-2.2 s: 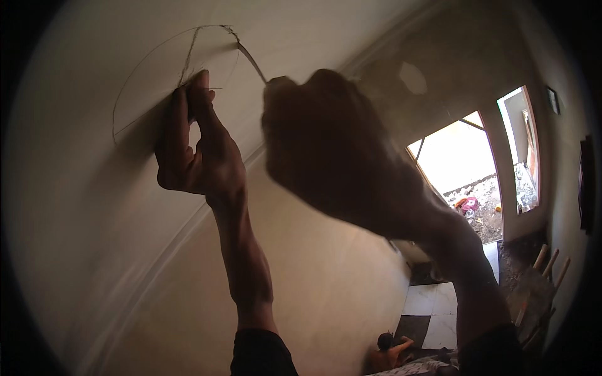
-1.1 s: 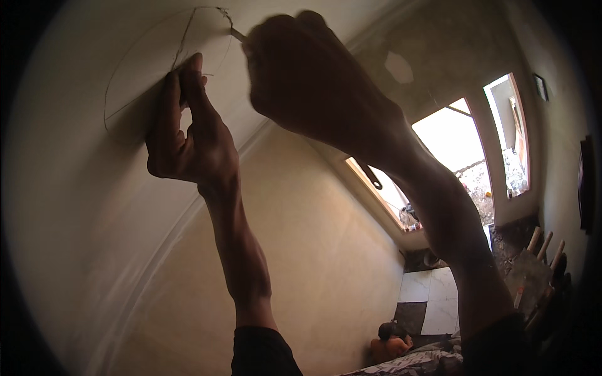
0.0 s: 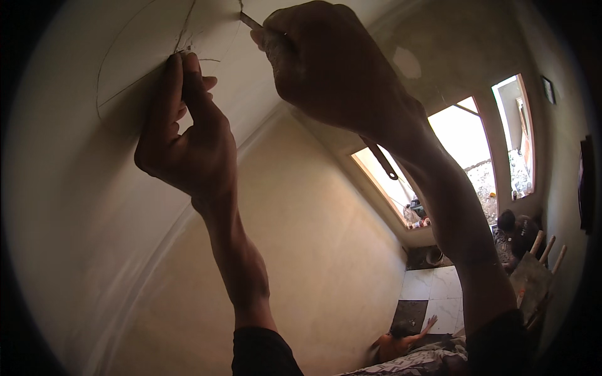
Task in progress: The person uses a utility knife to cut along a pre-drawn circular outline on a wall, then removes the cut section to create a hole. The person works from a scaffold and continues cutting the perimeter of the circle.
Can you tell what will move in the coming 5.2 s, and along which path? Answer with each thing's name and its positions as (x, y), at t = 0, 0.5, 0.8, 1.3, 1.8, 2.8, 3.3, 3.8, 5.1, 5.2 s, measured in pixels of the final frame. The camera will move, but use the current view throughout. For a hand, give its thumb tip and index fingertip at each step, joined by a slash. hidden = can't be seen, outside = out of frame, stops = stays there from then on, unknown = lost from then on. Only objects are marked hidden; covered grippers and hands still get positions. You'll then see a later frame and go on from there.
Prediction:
thin metal saw blade: (251, 23) (267, 41) (246, 22) (261, 42) (252, 24) (258, 46) hidden hidden (272, 31) (279, 45)
left hand: (196, 65)/(188, 55) (190, 70)/(178, 58) (190, 66)/(181, 55) (189, 67)/(178, 59) (193, 65)/(182, 53) (182, 67)/(169, 59) unknown
right hand: (281, 57)/(290, 61) (299, 67)/(317, 82) (267, 41)/(276, 49) (295, 79)/(301, 87) (269, 41)/(280, 48) (285, 76)/(296, 83) unknown

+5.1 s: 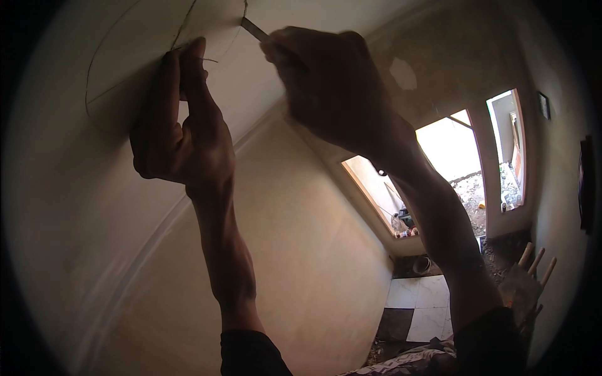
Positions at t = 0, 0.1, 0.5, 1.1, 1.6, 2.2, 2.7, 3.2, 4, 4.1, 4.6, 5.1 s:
thin metal saw blade: (256, 31) (262, 45) (270, 51) (259, 31) (259, 29) (264, 39) (261, 18) (261, 38) (260, 44) (256, 37) (265, 51) (258, 40)
right hand: (281, 56)/(284, 57) (298, 81)/(296, 79) (302, 83)/(302, 86) (285, 60)/(289, 68) (282, 55)/(282, 56) (296, 69)/(293, 73) (277, 48)/(281, 51) (291, 64)/(294, 71) (288, 72)/(288, 78) (282, 65)/(279, 65) (296, 86)/(291, 86) (271, 64)/(277, 71)

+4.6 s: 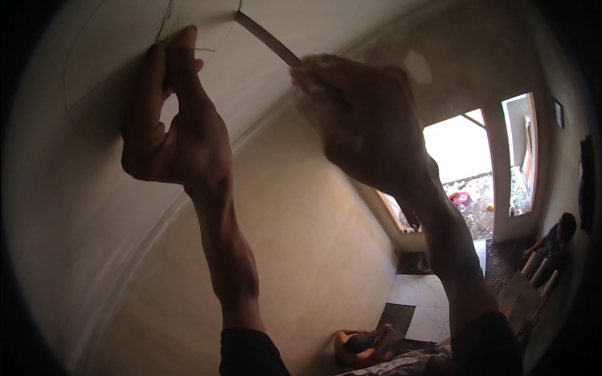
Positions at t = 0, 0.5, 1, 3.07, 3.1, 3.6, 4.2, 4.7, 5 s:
thin metal saw blade: (269, 39) (261, 28) (259, 41) (270, 48) (266, 49) (262, 55) (250, 46) (252, 57) (248, 60)
left hand: (188, 43)/(175, 39) (192, 41)/(180, 39) (186, 50)/(174, 47) (186, 55)/(175, 53) (186, 55)/(172, 53) (188, 55)/(175, 54) (188, 57)/(172, 56) (182, 59)/(166, 58) (178, 64)/(164, 62)
right hand: (302, 79)/(297, 78) (275, 54)/(283, 61) (286, 72)/(288, 78) (310, 82)/(311, 83) (308, 85)/(309, 86) (284, 77)/(289, 83) (272, 70)/(282, 74) (271, 85)/(281, 86) (271, 88)/(274, 87)

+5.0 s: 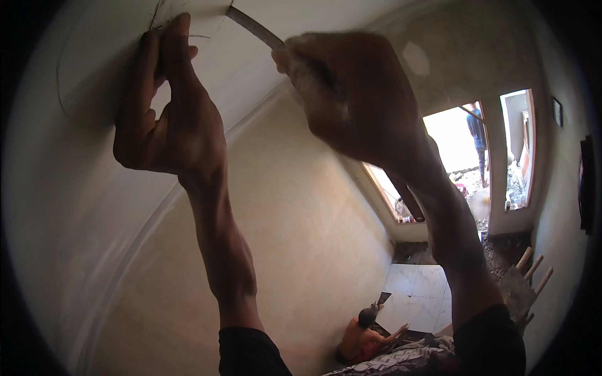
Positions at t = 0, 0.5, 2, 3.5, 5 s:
thin metal saw blade: (257, 28) (243, 10) (238, 32) (240, 41) (248, 46)
left hand: (184, 30)/(170, 28) (188, 28)/(175, 27) (175, 38)/(167, 37) (183, 45)/(168, 45) (184, 31)/(172, 32)
right hand: (280, 55)/(282, 56) (266, 43)/(274, 50) (259, 52)/(266, 67) (265, 68)/(270, 81) (281, 74)/(281, 88)

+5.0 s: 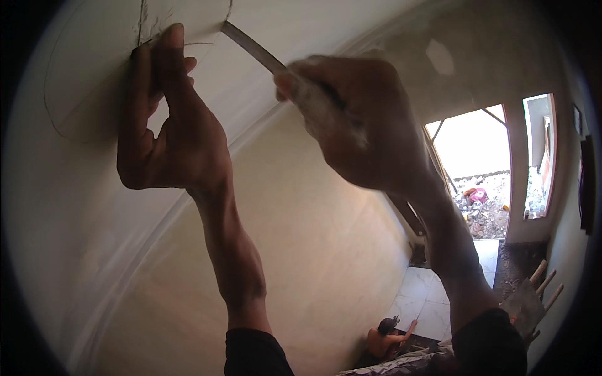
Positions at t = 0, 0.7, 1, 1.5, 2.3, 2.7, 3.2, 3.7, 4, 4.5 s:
thin metal saw blade: (256, 49) (344, 145) (250, 63) (250, 51) (250, 54) (256, 59) (249, 54) (242, 46) (249, 49) (267, 54)
left hand: (183, 37)/(170, 38) (201, 50)/(192, 48) (190, 53)/(184, 50) (190, 42)/(177, 41) (182, 38)/(172, 35) (183, 38)/(175, 35) (187, 39)/(173, 34) (189, 39)/(176, 34) (198, 38)/(183, 35) (219, 37)/(191, 36)
right hand: (294, 81)/(296, 95) (255, 56)/(259, 66) (278, 83)/(283, 100) (278, 77)/(282, 94) (287, 79)/(284, 94) (295, 88)/(293, 104) (277, 75)/(278, 85) (273, 63)/(270, 77) (289, 70)/(282, 85) (305, 81)/(299, 97)

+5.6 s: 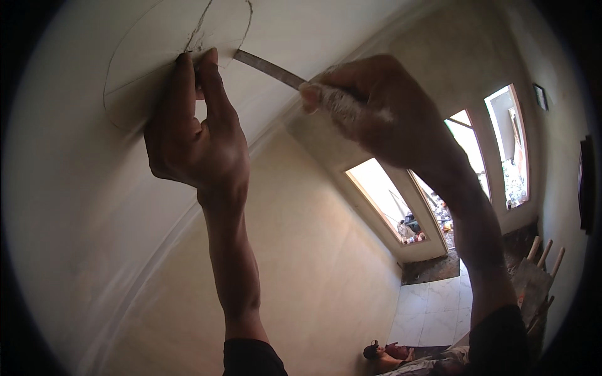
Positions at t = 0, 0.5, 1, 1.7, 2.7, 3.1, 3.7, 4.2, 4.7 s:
thin metal saw blade: (273, 70) (376, 160) (427, 214) (452, 241) (470, 271) (468, 271) (494, 285) (474, 317) hidden
wedge-shaped drywall piece: (223, 24) (223, 24) (230, 22) (246, 20) (238, 47) (234, 44) (389, 144) (450, 331) (523, 353)
left hand: (211, 61)/(196, 56) (225, 63)/(199, 54) (250, 51)/(188, 48) (234, 52)/(255, 36) (230, 37)/(245, 32) (233, 45)/(245, 31) (386, 170)/(389, 151) (444, 325)/(437, 329) (402, 299)/(405, 295)
right hand: (321, 95)/(325, 110) (411, 199)/(403, 207) (441, 248)/(434, 253) (460, 269)/(453, 277) (474, 295)/(467, 300) (470, 298)/(463, 303) (486, 308)/(479, 311) (455, 327)/(456, 326) (522, 361)/(522, 360)

